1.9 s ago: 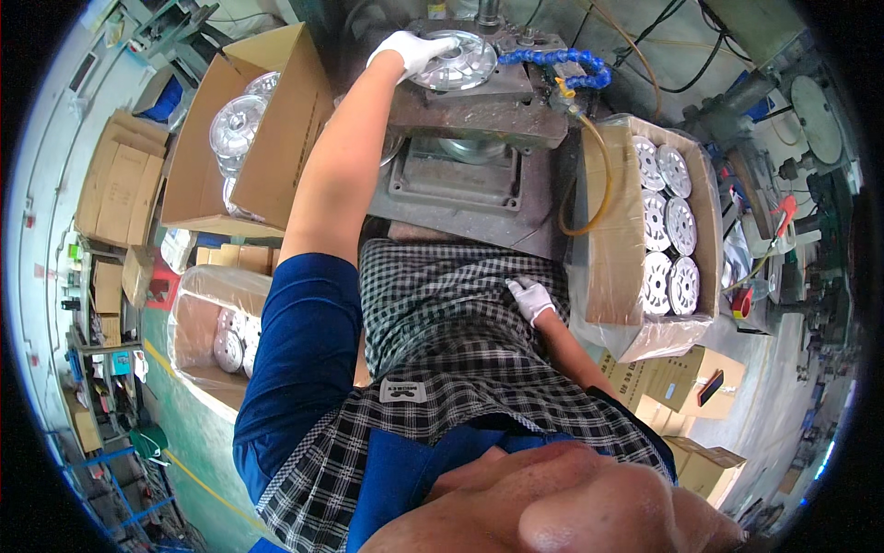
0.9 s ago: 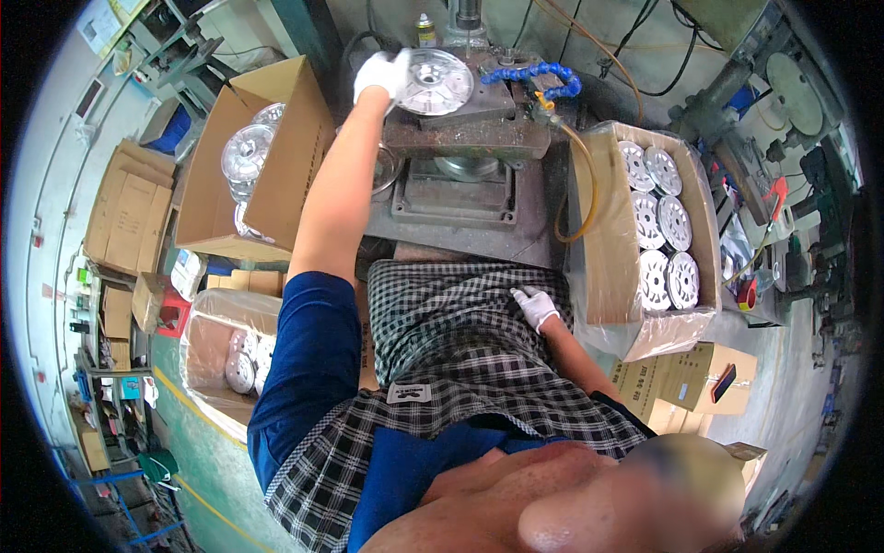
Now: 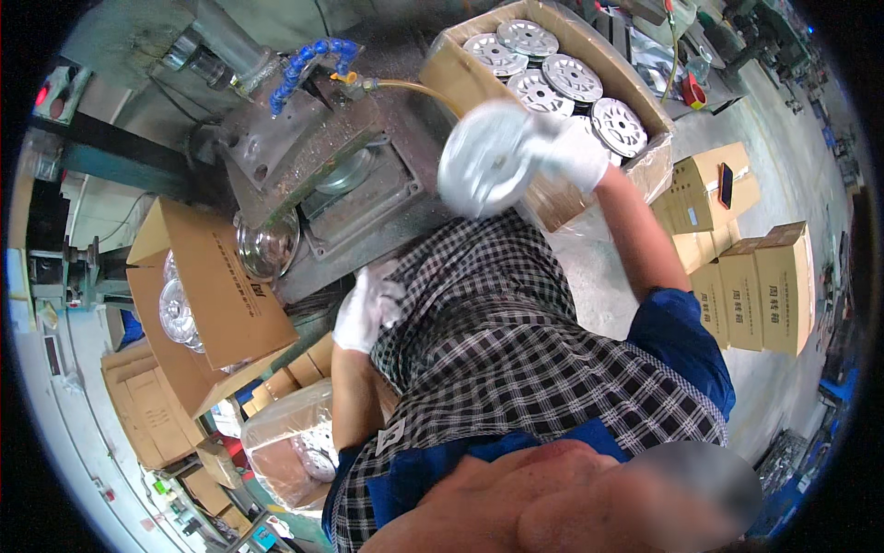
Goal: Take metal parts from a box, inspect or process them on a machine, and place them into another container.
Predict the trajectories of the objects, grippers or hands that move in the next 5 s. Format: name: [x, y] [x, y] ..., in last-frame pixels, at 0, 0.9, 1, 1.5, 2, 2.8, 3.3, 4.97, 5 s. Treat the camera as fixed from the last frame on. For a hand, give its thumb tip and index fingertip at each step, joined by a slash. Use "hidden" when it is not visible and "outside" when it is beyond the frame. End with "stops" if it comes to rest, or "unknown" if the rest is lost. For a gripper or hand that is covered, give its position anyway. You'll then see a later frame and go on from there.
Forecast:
round silver metal disc: [488, 159] [495, 48] [467, 38] stops
round silver metal disc: hidden hidden hidden hidden [349, 446] [245, 390] [376, 246] [258, 110] [259, 109]
left hand: [360, 270]/[394, 267] [262, 389]/[277, 373] [263, 401]/[276, 385] [324, 468]/[327, 458] [352, 434]/[346, 439] [238, 424]/[234, 408] [328, 286]/[271, 231] [242, 105]/[235, 136] [242, 105]/[235, 136]
right hand: [521, 148]/[515, 131] [515, 53]/[531, 53] [511, 50]/[524, 52] [486, 158]/[482, 146] [461, 188]/[461, 180] [407, 230]/[406, 234] [376, 201]/[363, 203] [450, 220]/[450, 221] [451, 219]/[451, 221]

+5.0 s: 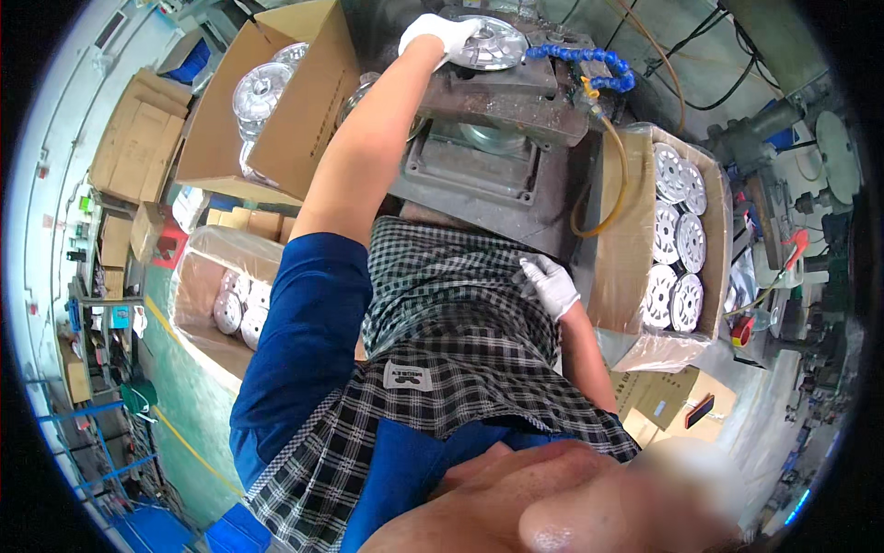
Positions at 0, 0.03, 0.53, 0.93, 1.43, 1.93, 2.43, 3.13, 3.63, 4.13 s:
round silver metal disc: [485, 44] [486, 45] [486, 50] [484, 46] [486, 47] [490, 50] [499, 46] [506, 49] [481, 44] [417, 236]
left hand: [482, 29]/[446, 38] [482, 29]/[446, 39] [482, 34]/[445, 43] [479, 33]/[445, 37] [481, 30]/[445, 33] [484, 33]/[451, 44] [490, 30]/[464, 35] [504, 32]/[469, 38] [454, 8]/[439, 20] [424, 210]/[440, 226]
right hand: [522, 263]/[518, 263] [523, 263]/[518, 263] [526, 261]/[523, 262] [519, 270]/[515, 270] [507, 277]/[514, 277] [509, 276]/[518, 278] [519, 273]/[523, 274] [518, 275]/[522, 277] [512, 276]/[516, 277] [492, 274]/[515, 222]

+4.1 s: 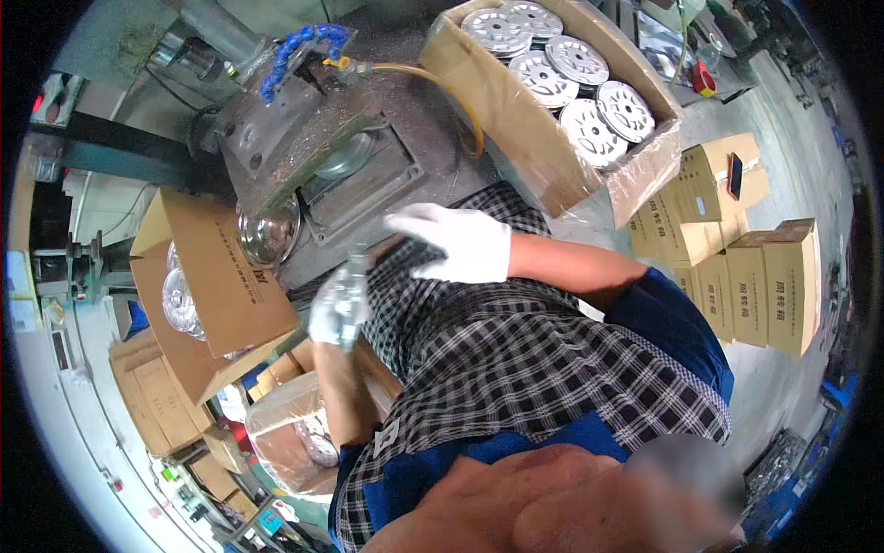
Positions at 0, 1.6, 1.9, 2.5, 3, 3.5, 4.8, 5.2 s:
round silver metal disc: [352, 297] hidden hidden hidden hidden hidden [542, 77] [542, 77]
round silver metal disc: hidden hidden hidden [346, 453] [279, 438] [379, 277] [270, 117] [267, 123]
left hand: [336, 277]/[362, 272] [336, 443]/[330, 441] [362, 433]/[360, 434] [346, 418]/[341, 425] [268, 456]/[270, 443] [348, 310]/[329, 277] [252, 114]/[241, 137] [251, 120]/[238, 145]
right hand: [421, 273]/[394, 219] [508, 121]/[509, 106] [479, 187]/[477, 173] [471, 189]/[467, 173] [455, 217]/[447, 218] [390, 248]/[380, 269] [454, 232]/[454, 232] [446, 234]/[448, 234]

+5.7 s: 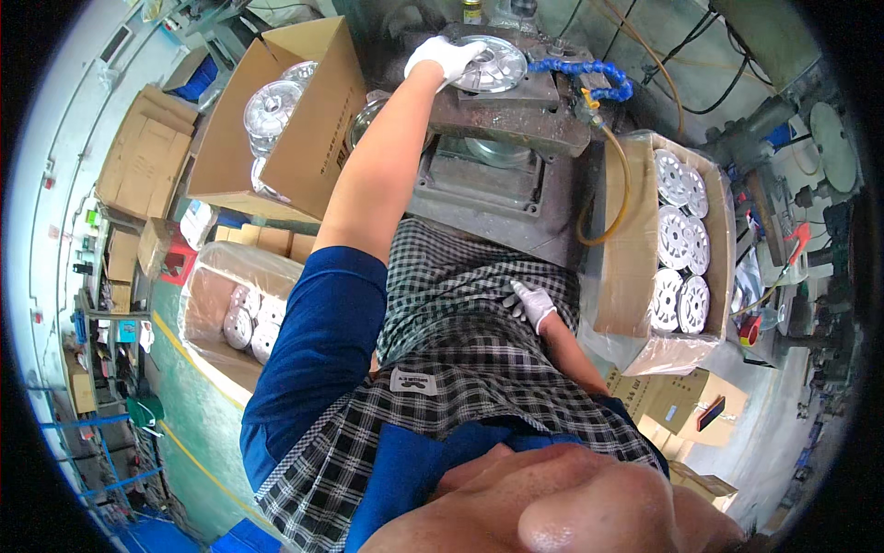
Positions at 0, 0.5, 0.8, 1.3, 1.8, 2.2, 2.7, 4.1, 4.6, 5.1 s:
round silver metal disc: [486, 64] [486, 66] [488, 65] [487, 65] [486, 65] [481, 60] [415, 248] [670, 296] hidden hidden
left hand: [482, 48]/[449, 54] [482, 52]/[445, 53] [483, 49]/[448, 54] [481, 51]/[446, 54] [481, 49]/[447, 52] [455, 35]/[436, 40] [417, 214]/[431, 218] [362, 224]/[379, 235] [281, 239]/[298, 238] [287, 365]/[280, 358]
right hand: [514, 281]/[505, 290] [522, 280]/[509, 290] [525, 279]/[509, 290] [526, 279]/[510, 289] [525, 277]/[509, 286] [526, 278]/[510, 287] [510, 283]/[517, 238] [682, 287]/[685, 281] [688, 289]/[688, 284] [564, 278]/[563, 256]

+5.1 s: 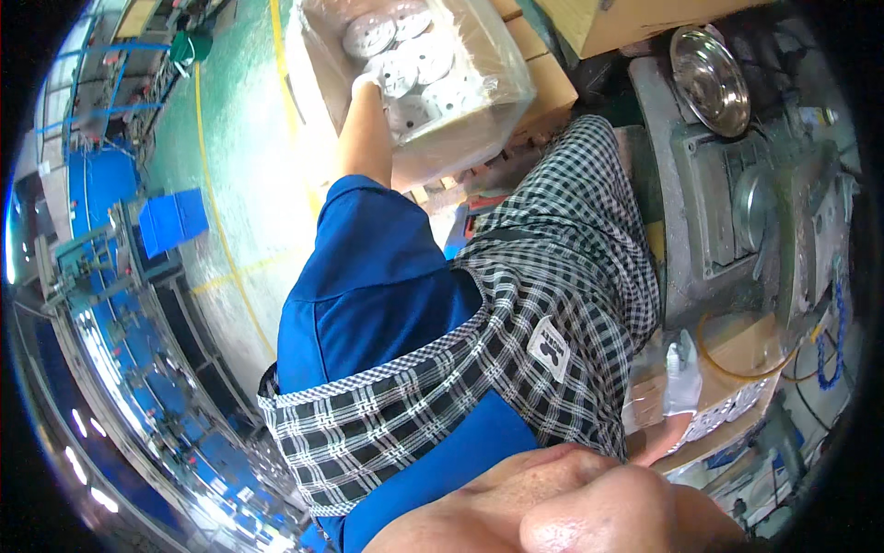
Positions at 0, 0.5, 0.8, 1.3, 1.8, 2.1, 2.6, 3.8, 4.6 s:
round silver metal disc: [405, 118] [443, 138] [441, 120] [611, 72] [709, 270] [751, 259] [817, 201] [821, 201] [820, 189]
left hand: [416, 106]/[415, 95] [440, 122]/[432, 116] [443, 109]/[432, 108] [579, 65]/[581, 56] [688, 218]/[722, 240] [744, 225]/[759, 163] [828, 195]/[817, 129] [830, 196]/[807, 144] [829, 186]/[805, 137]
right hand: [680, 355]/[694, 340] [682, 349]/[694, 337] [683, 345]/[694, 334] [682, 282]/[653, 273] [729, 300]/[721, 270] [730, 290]/[730, 272] [673, 292]/[671, 277] [642, 294]/[644, 289] [636, 288]/[628, 283]

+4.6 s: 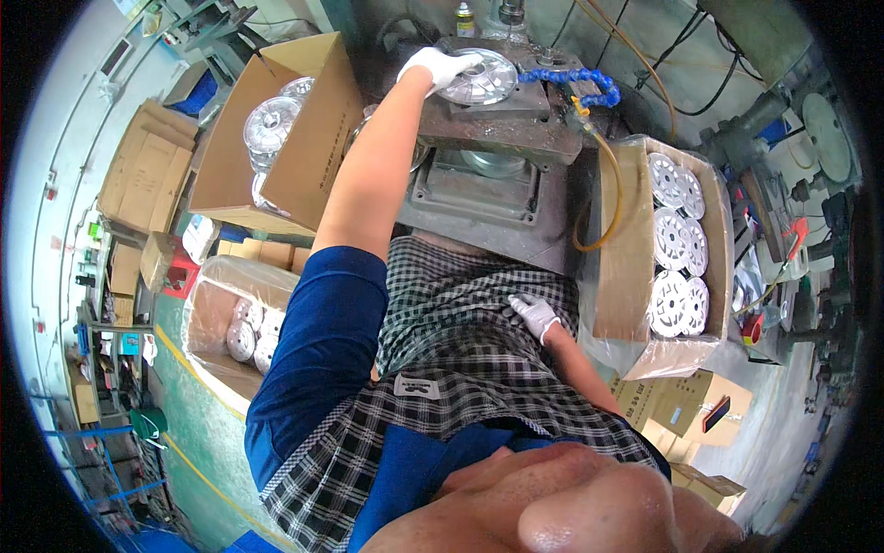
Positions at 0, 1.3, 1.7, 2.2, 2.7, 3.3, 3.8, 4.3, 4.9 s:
round silver metal disc: [477, 76] [482, 79] [481, 78] [477, 73] [347, 207] [680, 229] [688, 191] hidden hidden
left hand: [479, 63]/[443, 72] [478, 65]/[446, 69] [478, 64]/[445, 69] [459, 37]/[431, 48] [359, 183]/[383, 178] [447, 232]/[465, 255] [265, 257]/[284, 258] [250, 339]/[241, 326] [264, 360]/[259, 353]
right hand: [511, 297]/[506, 302] [520, 292]/[512, 302] [520, 292]/[513, 300] [519, 290]/[512, 298] [503, 299]/[507, 277] [698, 237]/[694, 233] [703, 205]/[700, 204] [707, 228]/[699, 217] [552, 268]/[551, 270]

